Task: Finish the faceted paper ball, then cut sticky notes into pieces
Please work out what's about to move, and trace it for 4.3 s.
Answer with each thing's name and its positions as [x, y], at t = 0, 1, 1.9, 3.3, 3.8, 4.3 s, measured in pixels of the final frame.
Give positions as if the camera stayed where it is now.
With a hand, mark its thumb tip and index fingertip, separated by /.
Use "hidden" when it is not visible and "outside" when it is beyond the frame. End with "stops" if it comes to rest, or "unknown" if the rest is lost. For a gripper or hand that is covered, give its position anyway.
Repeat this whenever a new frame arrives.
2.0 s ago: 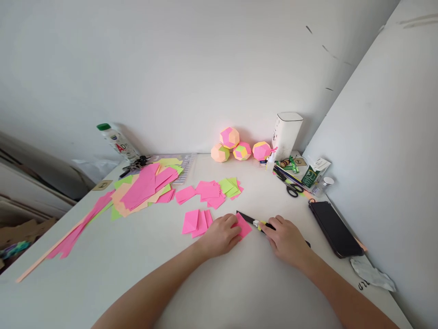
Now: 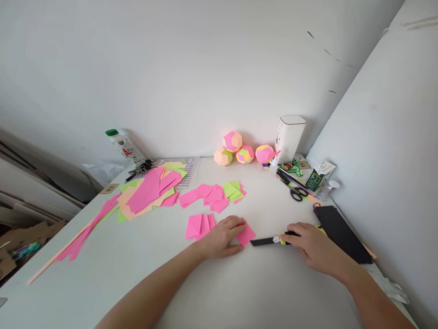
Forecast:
left hand: [242, 247]/[250, 229] [244, 245]/[249, 232] [242, 233]/[245, 234] [243, 238]/[243, 240] [243, 238]/[241, 240] [247, 247]/[244, 237]
right hand: [304, 242]/[279, 239] [303, 241]/[279, 236] [299, 243]/[277, 241] [293, 244]/[277, 242] stops

